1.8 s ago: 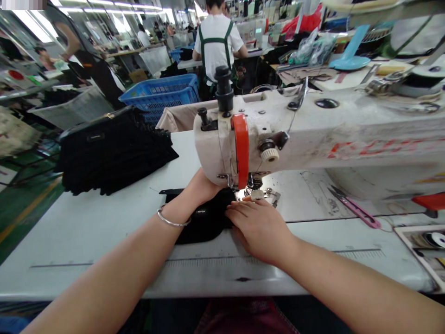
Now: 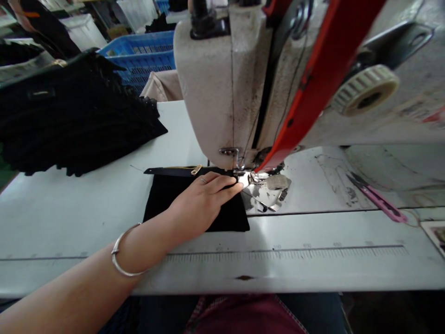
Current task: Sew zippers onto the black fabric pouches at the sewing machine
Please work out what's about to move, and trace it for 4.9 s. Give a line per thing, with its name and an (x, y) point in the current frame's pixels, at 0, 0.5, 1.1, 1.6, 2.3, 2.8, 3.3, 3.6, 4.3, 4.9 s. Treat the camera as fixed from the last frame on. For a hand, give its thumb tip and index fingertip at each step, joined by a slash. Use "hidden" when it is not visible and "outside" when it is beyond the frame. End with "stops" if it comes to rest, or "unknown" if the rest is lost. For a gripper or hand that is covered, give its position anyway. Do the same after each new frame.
black zippered fabric pouch: (195, 199) (195, 198) (190, 195) (194, 198) (195, 197) (195, 198) (197, 197) (192, 196) (194, 187) (196, 188)
left hand: (220, 198)/(242, 191) (219, 198)/(243, 189) (219, 219)/(241, 192) (224, 224)/(243, 193) (223, 221)/(243, 192) (223, 222)/(243, 192) (212, 189)/(228, 175) (226, 213)/(239, 202) (233, 208)/(241, 199) (233, 213)/(243, 211)

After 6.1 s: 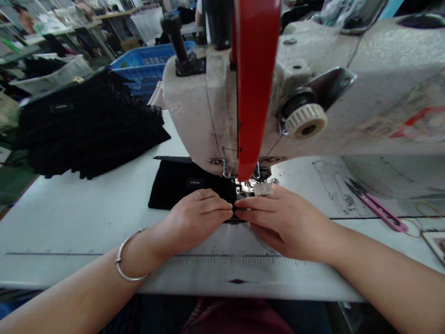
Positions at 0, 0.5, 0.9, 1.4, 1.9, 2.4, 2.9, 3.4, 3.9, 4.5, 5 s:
black zippered fabric pouch: (193, 186) (193, 174) (193, 164) (179, 206) (187, 220) (214, 239) (199, 228) (207, 236) stops
left hand: (226, 217)/(236, 217) (226, 197)/(235, 200) (223, 184)/(231, 185) (224, 190)/(231, 188) (214, 188)/(226, 181) (224, 286)/(229, 229) (183, 254)/(162, 211) (182, 286)/(215, 264) (216, 302)/(237, 290) (228, 300)/(240, 291) (222, 307)/(236, 297)
right hand: (256, 224)/(236, 218) (252, 213)/(237, 201) (249, 209)/(238, 196) (248, 210)/(237, 198) (248, 214)/(237, 204) (250, 276)/(248, 269) (221, 255)/(223, 225) (239, 297)/(234, 275) (249, 306)/(241, 298) (256, 313)/(248, 307) (252, 306)/(244, 302)

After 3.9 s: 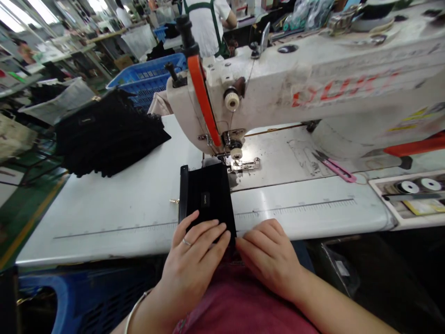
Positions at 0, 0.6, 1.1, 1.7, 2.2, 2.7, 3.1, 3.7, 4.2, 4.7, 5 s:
black zippered fabric pouch: (207, 206) (208, 205) (207, 205) (208, 206) (207, 205) (208, 205) (207, 204) (208, 204) (205, 187) (204, 172) (202, 164)
left hand: (217, 248)/(232, 237) (227, 248)/(235, 240) (223, 253)/(233, 245) (223, 244)/(233, 242) (221, 237)/(229, 235) (223, 247)/(234, 241) (223, 250)/(232, 245) (226, 214)/(234, 193) (227, 226)/(231, 225) (222, 200)/(226, 203) (222, 187)/(227, 191)
right hand: (243, 249)/(236, 245) (248, 252)/(241, 248) (244, 246)/(238, 244) (244, 247)/(240, 247) (242, 246)/(236, 243) (243, 250)/(236, 249) (242, 250)/(236, 250) (242, 243)/(233, 246) (237, 221)/(230, 226) (236, 209)/(229, 209) (233, 197)/(227, 194)

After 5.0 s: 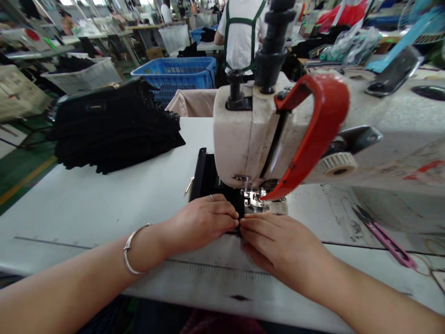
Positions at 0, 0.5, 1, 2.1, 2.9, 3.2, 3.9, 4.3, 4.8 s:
black zippered fabric pouch: (216, 187) (216, 180) (214, 179) (214, 177) (211, 167) (209, 166) (194, 194) (205, 227) (205, 228)
left hand: (236, 226)/(240, 230) (236, 209)/(239, 211) (234, 208)/(242, 212) (233, 206)/(242, 208) (233, 195)/(240, 197) (232, 193)/(239, 197) (226, 198)/(234, 192) (224, 212)/(237, 198) (222, 215)/(243, 210)
right hand: (246, 242)/(239, 234) (254, 229)/(246, 222) (256, 228)/(245, 219) (256, 228)/(244, 214) (255, 221)/(246, 206) (255, 221)/(245, 206) (251, 227)/(239, 210) (252, 233)/(240, 220) (259, 236)/(245, 229)

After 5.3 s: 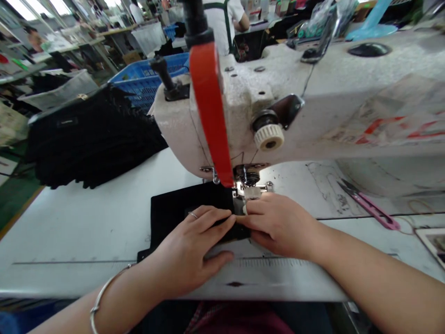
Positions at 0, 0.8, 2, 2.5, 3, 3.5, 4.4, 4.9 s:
black zippered fabric pouch: (193, 218) (192, 202) (191, 179) (188, 180) (187, 181) (185, 184) (185, 184) (189, 180)
left hand: (227, 250)/(237, 220) (224, 226)/(234, 212) (224, 202)/(227, 197) (225, 202)/(228, 200) (226, 201)/(229, 200) (223, 199)/(225, 197) (226, 203)/(231, 204) (226, 199)/(232, 201)
right hand: (250, 227)/(239, 226) (250, 217)/(234, 207) (247, 203)/(252, 204) (239, 206)/(237, 207) (240, 204)/(234, 203) (244, 198)/(241, 197) (239, 203)/(237, 205) (242, 203)/(240, 207)

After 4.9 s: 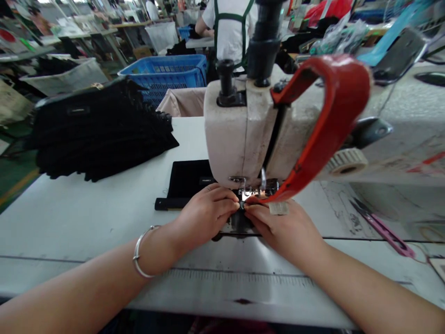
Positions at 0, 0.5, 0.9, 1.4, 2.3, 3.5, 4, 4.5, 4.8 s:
black zippered fabric pouch: (199, 184) (199, 180) (199, 179) (196, 182) (187, 248) hidden hidden hidden hidden
black zippered fabric pouch: (80, 112) (80, 112) (80, 112) (80, 112) (80, 112) (80, 112) (80, 112) (91, 113) outside
left hand: (237, 207)/(242, 210) (236, 199)/(240, 203) (235, 199)/(239, 202) (234, 202)/(238, 208) (146, 295)/(169, 274) unknown
right hand: (252, 213)/(249, 216) (253, 207)/(247, 206) (252, 206)/(247, 205) (252, 206)/(244, 208) (195, 286)/(197, 277) (188, 310)/(192, 285) (208, 256)/(205, 257) (203, 254)/(205, 263) (202, 252)/(200, 253)

